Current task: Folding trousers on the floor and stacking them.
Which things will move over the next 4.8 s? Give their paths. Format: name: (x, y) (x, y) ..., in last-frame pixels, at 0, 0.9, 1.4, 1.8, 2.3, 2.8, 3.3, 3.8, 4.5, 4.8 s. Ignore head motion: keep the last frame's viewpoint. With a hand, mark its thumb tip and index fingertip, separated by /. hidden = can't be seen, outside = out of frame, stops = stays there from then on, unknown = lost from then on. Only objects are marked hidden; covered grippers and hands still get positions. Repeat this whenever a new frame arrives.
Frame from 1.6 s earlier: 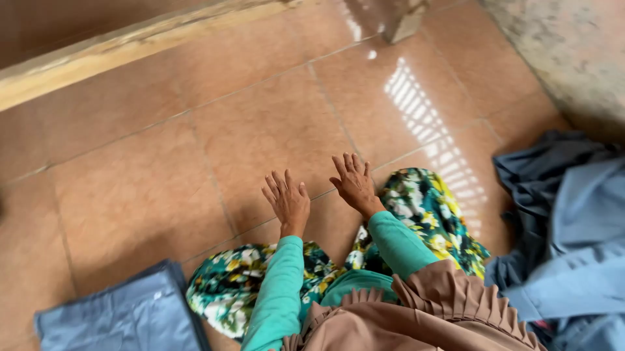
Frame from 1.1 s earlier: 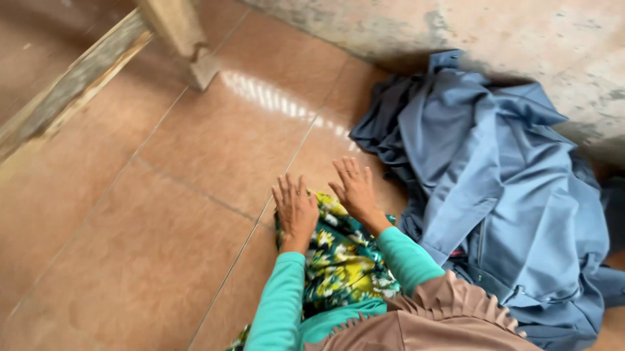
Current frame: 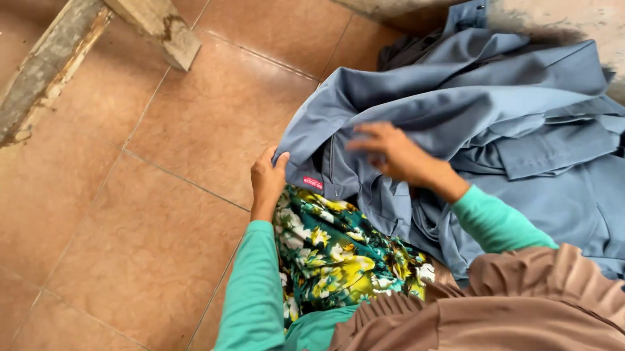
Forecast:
blue-grey trousers: (430, 112) (407, 102) (404, 96) (390, 87) (357, 97) (249, 125) (227, 186) (171, 260) (170, 284) (110, 302)
left hand: (286, 153)/(281, 149) (259, 130)/(264, 128) (273, 156)/(265, 134) (230, 143)/(230, 121) (169, 155)/(183, 135) (118, 259)/(126, 247) (157, 344)/(162, 331) outside outside outside
right hand: (373, 161)/(348, 149) (282, 183)/(268, 185) (263, 144)/(266, 129) (330, 121)/(326, 109) (319, 103)/(326, 92) (260, 159)/(262, 159) (238, 224)/(244, 225) (175, 306)/(181, 304) (240, 220)/(240, 221) (188, 180)/(161, 183)

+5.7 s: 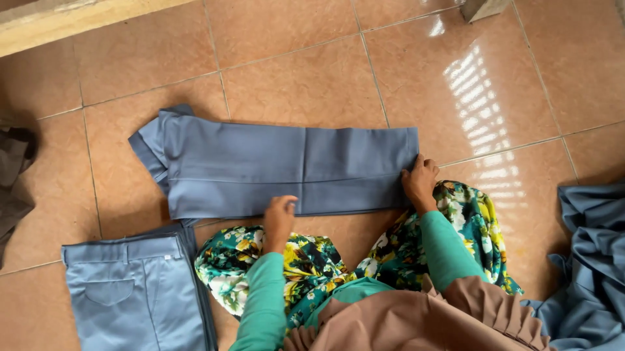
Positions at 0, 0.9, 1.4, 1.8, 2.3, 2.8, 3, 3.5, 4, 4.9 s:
blue-grey trousers: (283, 171) (284, 170) (282, 170) (304, 165) (344, 146) (296, 153) (293, 153) (306, 153) (327, 158) (322, 158)
left hand: (292, 205)/(296, 201) (300, 220)/(297, 217) (300, 214)/(295, 201) (323, 203)/(317, 186) (414, 181)/(410, 165) (285, 158)/(297, 164) (307, 174)/(295, 166) (317, 189)/(314, 175) (333, 165)/(342, 161) (304, 195)/(290, 176)
right hand: (403, 171)/(419, 156) (405, 178)/(424, 154) (397, 175)/(418, 165) (431, 148)/(433, 150) (498, 91)/(496, 79) (358, 144)/(363, 125) (409, 154)/(425, 140) (410, 147)/(409, 128) (354, 154)/(356, 129) (301, 197)/(299, 177)

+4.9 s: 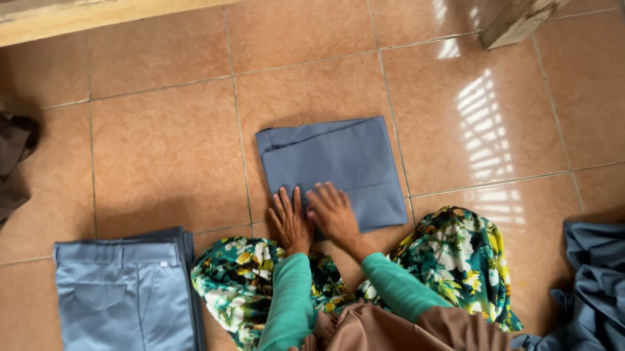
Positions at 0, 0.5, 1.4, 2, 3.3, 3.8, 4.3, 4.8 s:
blue-grey trousers: (332, 174) (326, 176) (326, 176) (332, 178) (332, 180) (328, 184) (304, 205) (74, 323)
left hand: (310, 210)/(297, 189) (301, 206)/(295, 188) (302, 207)/(296, 189) (299, 212)/(265, 200) (340, 237)/(341, 253) (334, 227)/(314, 225) (273, 242)/(267, 229) outside
right hand: (308, 213)/(307, 193) (359, 173)/(365, 154) (365, 203)/(370, 182) (351, 245)/(358, 205) (367, 226)/(377, 209) (358, 216)/(369, 206) (370, 163)/(382, 171) (121, 223)/(122, 185)

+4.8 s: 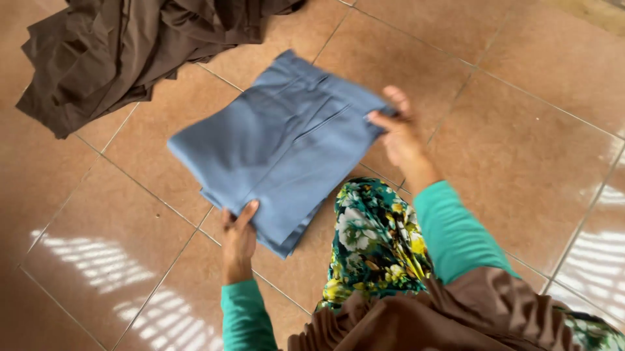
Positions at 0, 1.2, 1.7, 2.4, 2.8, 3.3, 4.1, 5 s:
blue-grey trousers: (278, 151) (274, 172) (327, 154) stops
left hand: (256, 197)/(242, 183) (264, 230)/(232, 229) (305, 176)/(290, 163) (410, 166)/(407, 152) (461, 190)/(459, 177) (523, 226)/(526, 209) outside outside
right hand: (368, 112)/(388, 87) (341, 156)/(345, 140) (343, 158)/(347, 137) (435, 177)/(451, 159) (478, 211)/(498, 198) (544, 255)/(564, 250) outside outside

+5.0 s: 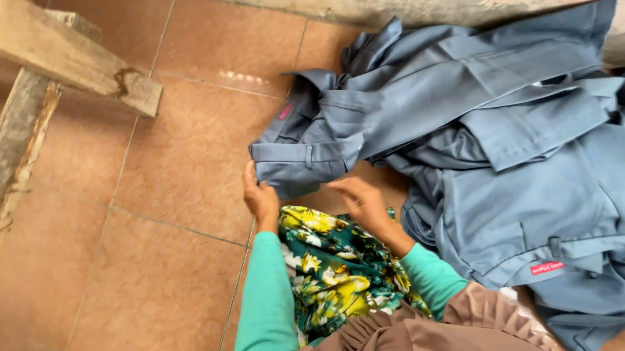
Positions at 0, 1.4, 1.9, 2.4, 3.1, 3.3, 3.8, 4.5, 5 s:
blue-grey trousers: (410, 102) (345, 117) (315, 165) (306, 168) (247, 189) (232, 214) (200, 283) (176, 338) outside
left hand: (263, 183)/(251, 159) (221, 208)/(221, 206) (190, 274)/(208, 256) (184, 240)/(200, 248) (164, 322)/(185, 312) (172, 350)/(191, 340) outside outside outside
right hand: (338, 193)/(327, 186) (244, 107)/(246, 102) (220, 260)/(225, 256) (265, 231)/(254, 222) (265, 210)/(259, 206) (251, 227)/(247, 227) (208, 313)/(209, 313) (227, 281)/(230, 282) (145, 283)/(144, 286)

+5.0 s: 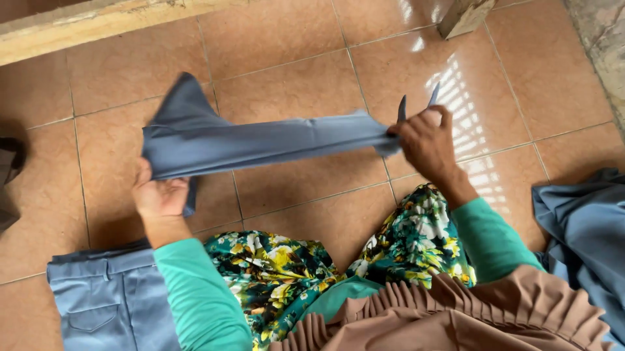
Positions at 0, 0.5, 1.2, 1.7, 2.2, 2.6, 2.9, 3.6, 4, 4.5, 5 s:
blue-grey trousers: (269, 144) (267, 188) (268, 186) (268, 191) (269, 188) (304, 173) (337, 157) (279, 159) (274, 157) (321, 173) (312, 176)
left hand: (136, 152)/(157, 144) (203, 205)/(176, 218) (283, 221)/(281, 220) (277, 233)/(278, 231) (279, 229)/(278, 228) (325, 216)/(324, 214) (381, 217)/(385, 203) (295, 174)/(277, 176) (282, 190)/(276, 173) (362, 201)/(360, 194) (277, 204)/(270, 204)
right hand: (397, 128)/(393, 129) (351, 218)/(357, 216) (366, 168)/(373, 153) (384, 198)/(394, 184) (369, 195)/(384, 186) (427, 147)/(457, 117) (482, 122)/(525, 85) (366, 150)/(371, 134) (373, 166)/(376, 159) (368, 157)/(369, 139) (340, 198)/(337, 182)

